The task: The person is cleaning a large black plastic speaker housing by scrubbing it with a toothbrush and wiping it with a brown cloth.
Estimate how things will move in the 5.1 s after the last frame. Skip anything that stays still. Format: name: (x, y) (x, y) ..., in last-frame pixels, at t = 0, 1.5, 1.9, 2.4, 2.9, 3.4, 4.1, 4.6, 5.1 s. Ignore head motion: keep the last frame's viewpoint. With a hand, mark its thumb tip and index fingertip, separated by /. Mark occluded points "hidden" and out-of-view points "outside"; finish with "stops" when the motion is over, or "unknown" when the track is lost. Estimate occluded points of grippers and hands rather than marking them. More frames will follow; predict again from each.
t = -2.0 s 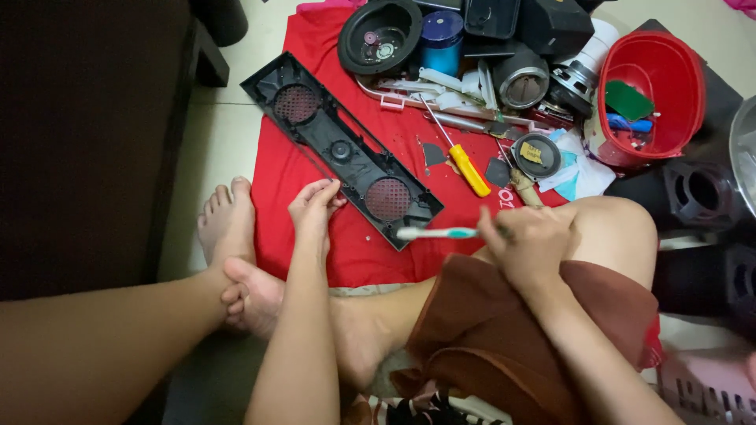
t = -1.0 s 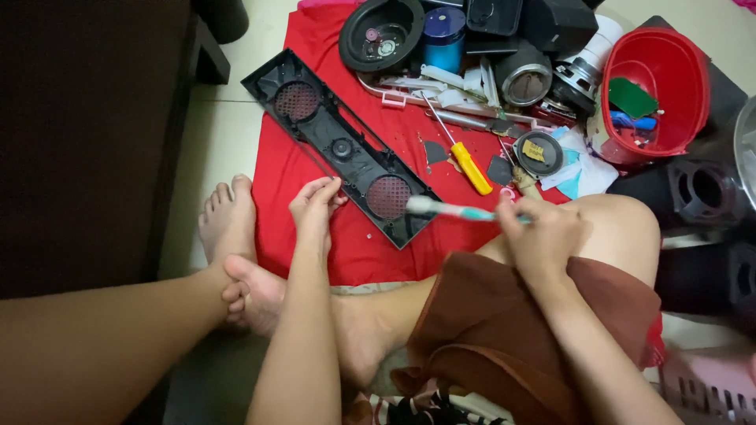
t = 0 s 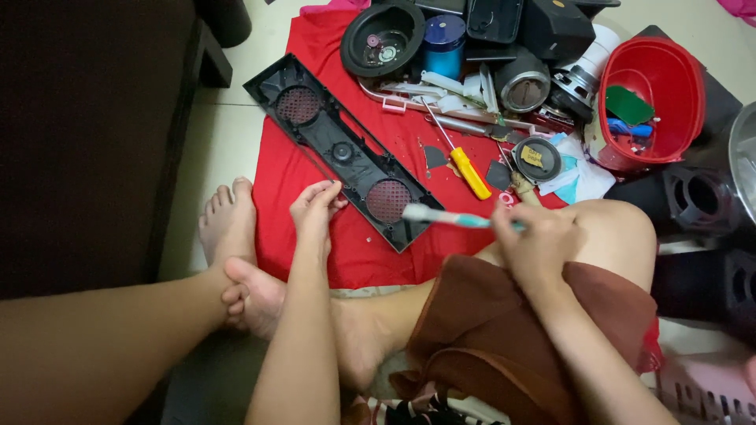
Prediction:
white and teal toothbrush: (462, 220) (449, 237) (453, 227) (453, 220) (453, 220) (453, 220) (458, 213) (447, 209) (437, 190)
left hand: (339, 184)/(332, 185) (339, 184)/(332, 184) (336, 184)/(328, 183) (333, 188)/(330, 188) (326, 186)/(332, 188) (327, 188)/(335, 189) (331, 185)/(338, 190) (355, 180)/(340, 188) (351, 186)/(346, 193)
right hand: (503, 206)/(512, 231) (482, 213)/(495, 235) (489, 211)/(503, 235) (487, 201)/(503, 227) (487, 200)/(499, 225) (485, 199)/(498, 225) (473, 212)/(505, 227) (473, 226)/(478, 222) (457, 205)/(463, 204)

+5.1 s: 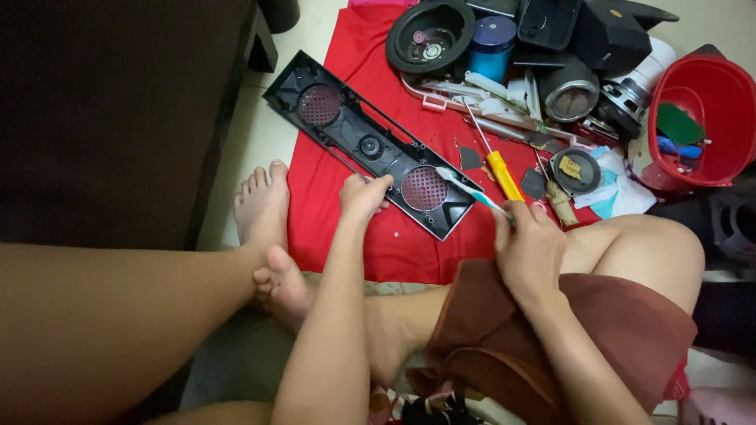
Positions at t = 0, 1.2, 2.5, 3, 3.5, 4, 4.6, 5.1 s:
long black plastic speaker housing: (370, 146) (373, 150) (379, 156) (378, 155) (378, 155) (381, 157) (374, 159) (393, 152)
white and teal toothbrush: (477, 195) (434, 182) (458, 156) (457, 153) (458, 154) (502, 190) (485, 181) (524, 124)
left hand: (388, 183)/(382, 190) (388, 186)/(376, 192) (391, 197)/(379, 198) (392, 196)/(380, 197) (392, 194)/(380, 197) (391, 195)/(380, 198) (358, 177)/(364, 184) (355, 138)/(366, 132)
right hand: (497, 213)/(503, 212) (449, 193)/(456, 192) (461, 133)/(457, 147) (453, 131)/(450, 148) (450, 134)/(450, 147) (514, 164)/(504, 181) (544, 160)/(506, 167) (616, 131)/(580, 131)

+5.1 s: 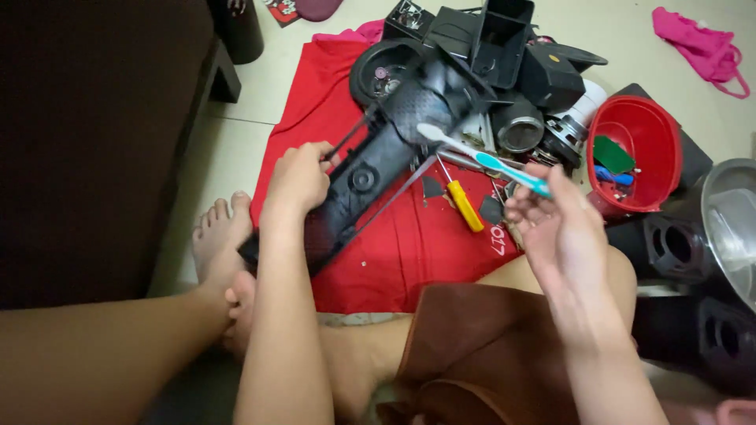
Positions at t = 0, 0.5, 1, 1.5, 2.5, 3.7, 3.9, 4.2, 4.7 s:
long black plastic speaker housing: (363, 179) (355, 189) (338, 181) (326, 184) stops
white and teal toothbrush: (483, 158) (493, 196) (440, 221) (421, 226) (418, 228) (438, 220) (445, 220) (444, 223) (436, 223)
left hand: (326, 166)/(337, 161) (341, 163)/(349, 158) (359, 168)/(359, 154) (353, 207)/(342, 231) (354, 214)/(349, 239) stops
right hand: (560, 166)/(530, 165) (508, 227)/(507, 223) (470, 236)/(468, 235) (442, 244)/(440, 237) (440, 249)/(442, 245) (461, 237)/(466, 232) (467, 234)/(473, 231) (464, 239)/(471, 234) (456, 239)/(464, 233)

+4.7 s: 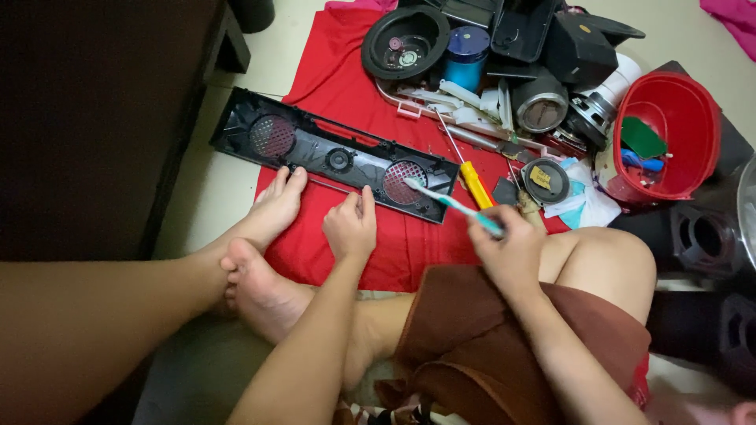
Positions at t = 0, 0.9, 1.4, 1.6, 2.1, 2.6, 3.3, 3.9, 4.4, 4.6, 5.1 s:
right hand: (473, 221)/(482, 215) (465, 223)/(474, 216) (466, 221)/(474, 217) (460, 224)/(467, 219) (480, 228)/(485, 224) (486, 215)/(493, 207) (457, 192)/(453, 184) (464, 194)/(449, 193) (478, 192)/(461, 190) (481, 189)/(464, 202) (489, 179)/(471, 205)

